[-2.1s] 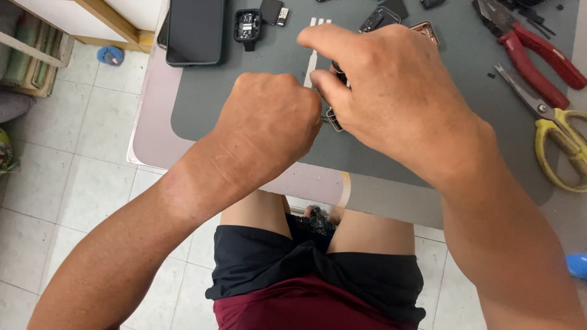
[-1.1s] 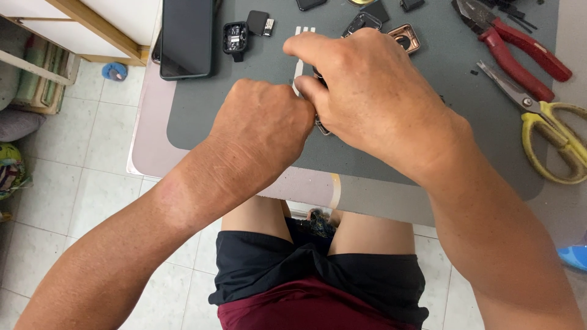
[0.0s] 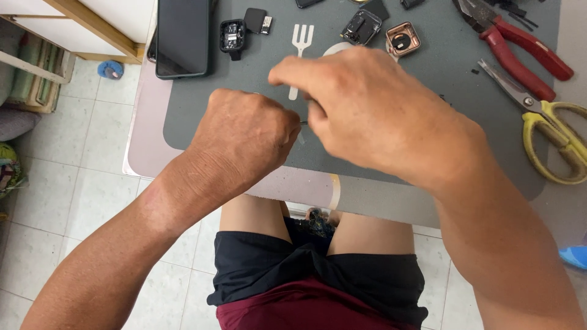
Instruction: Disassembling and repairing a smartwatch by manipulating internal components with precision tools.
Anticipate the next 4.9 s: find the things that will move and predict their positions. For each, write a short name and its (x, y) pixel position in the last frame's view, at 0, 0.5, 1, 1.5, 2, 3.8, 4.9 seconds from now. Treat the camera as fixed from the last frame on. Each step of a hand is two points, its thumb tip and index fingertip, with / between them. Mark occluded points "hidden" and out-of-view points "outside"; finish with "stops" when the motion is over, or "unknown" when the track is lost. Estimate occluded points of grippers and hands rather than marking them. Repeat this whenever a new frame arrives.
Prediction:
open gold smartwatch body with black internals: (323, 119) (323, 119) (323, 119) (323, 119) (323, 119) (323, 119) (315, 135)
metal tweezers: (303, 123) (301, 121) hidden hidden hidden (245, 113) (241, 109)
left hand: (269, 123)/(264, 146) (281, 116)/(262, 142) (267, 119)/(272, 133) (269, 125)/(274, 144) (266, 125)/(271, 140) (248, 122)/(245, 112) (312, 150)/(314, 108)
right hand: (328, 95)/(277, 81) (321, 84)/(302, 78) (316, 87)/(300, 77) (324, 86)/(297, 77) (313, 85)/(291, 72) unknown

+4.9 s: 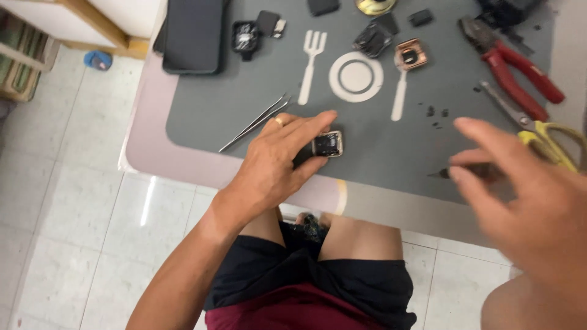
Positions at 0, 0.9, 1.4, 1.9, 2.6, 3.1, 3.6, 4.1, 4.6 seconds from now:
open gold smartwatch body with black internals: (327, 144) (316, 134) (315, 135) (314, 136) (314, 137) (314, 138) (316, 135) (322, 118) (339, 98)
black precision screwdriver: (477, 171) (378, 117) (358, 159) (359, 159) (358, 162) (360, 162) (360, 160) (365, 157) (384, 134)
left hand: (322, 159)/(331, 117) (309, 133)/(315, 130) (307, 134)/(308, 137) (300, 128)/(305, 130) (301, 126)/(302, 138) (288, 124)/(280, 141) (301, 154)/(307, 123) (315, 129)/(315, 120) (286, 107)/(290, 99)
right hand: (459, 161)/(460, 119) (359, 93)/(348, 71) (327, 148)/(314, 122) (331, 148)/(314, 121) (329, 149)/(333, 139) (330, 151)/(326, 131) (331, 146)/(321, 122) (337, 128)/(331, 128) (355, 108)/(353, 106)

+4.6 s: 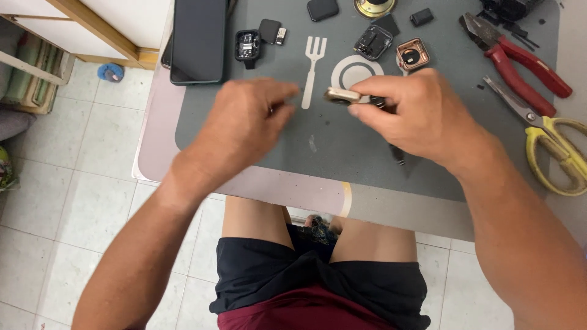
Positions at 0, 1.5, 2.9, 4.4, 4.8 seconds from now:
open gold smartwatch body with black internals: (342, 96) (364, 125) (327, 137) (323, 137) (318, 139)
black precision screwdriver: (389, 130) (501, 55) (385, 118) (371, 127) (342, 127)
left hand: (290, 108)/(294, 100) outside (333, 158)/(317, 111) (329, 156)/(320, 111) (319, 158)/(317, 115)
right hand: (359, 106)/(357, 104) outside (352, 116)/(363, 77) (343, 121)/(337, 98) (318, 124)/(346, 130)

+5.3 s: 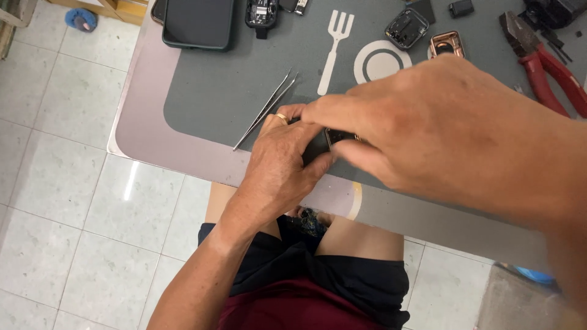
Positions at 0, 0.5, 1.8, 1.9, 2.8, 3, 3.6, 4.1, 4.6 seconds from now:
left hand: (330, 154)/(331, 140) (330, 154)/(333, 137) (328, 152)/(336, 135) (334, 152)/(334, 136) (334, 153)/(340, 126) (334, 154)/(339, 121) (335, 153)/(339, 111) (337, 154)/(345, 107) (335, 153)/(343, 112)
right hand: (357, 130)/(342, 135) (347, 135)/(291, 116) (334, 133)/(318, 118) (349, 119)/(318, 118) (350, 121)/(306, 113) (342, 118)/(330, 121) (349, 113)/(327, 113) (348, 121)/(319, 95) (366, 125)/(328, 99)

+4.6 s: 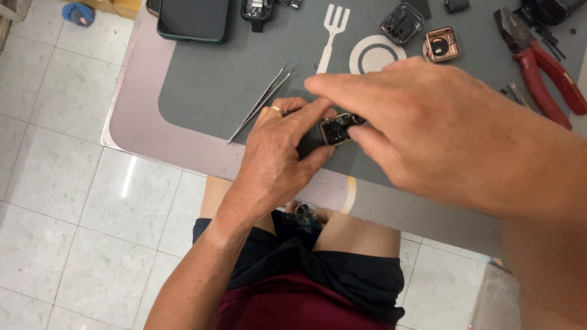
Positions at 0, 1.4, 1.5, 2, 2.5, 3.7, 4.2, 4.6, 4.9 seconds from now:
black precision screwdriver: (358, 119) hidden hidden hidden hidden (374, 116) (357, 126) (368, 119) (367, 118)
left hand: (330, 149)/(338, 108) (329, 146)/(330, 127) (328, 147)/(333, 119) (328, 147)/(326, 133) (331, 150)/(326, 139) (330, 149)/(337, 101) (330, 148)/(339, 120) (329, 149)/(344, 110) (329, 147)/(344, 107)
right hand: (360, 120)/(322, 94) (348, 127)/(285, 106) (330, 119)/(307, 106) (356, 108)/(312, 90) (362, 105)/(316, 98) (348, 107)/(328, 88) (349, 116)/(313, 96) (351, 110)/(318, 92) (355, 111)/(318, 90)

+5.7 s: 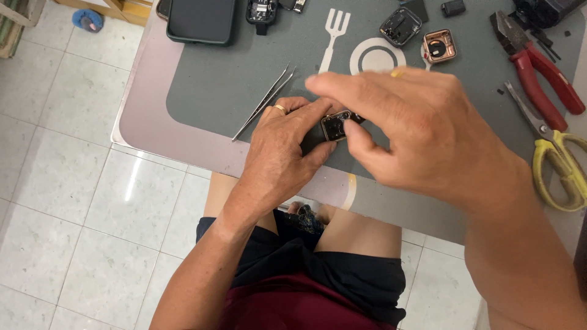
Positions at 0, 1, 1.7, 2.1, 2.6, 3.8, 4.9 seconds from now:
left hand: (331, 146)/(339, 98) (325, 146)/(323, 135) (329, 146)/(341, 110) (331, 145)/(342, 103) (331, 146)/(336, 104) (328, 147)/(326, 132) (334, 142)/(333, 120)
right hand: (359, 103)/(322, 87) (366, 109)/(321, 99) (357, 117)/(316, 88) (353, 116)/(322, 88) (357, 109)/(323, 86) (342, 98)/(322, 87) (346, 109)/(317, 95)

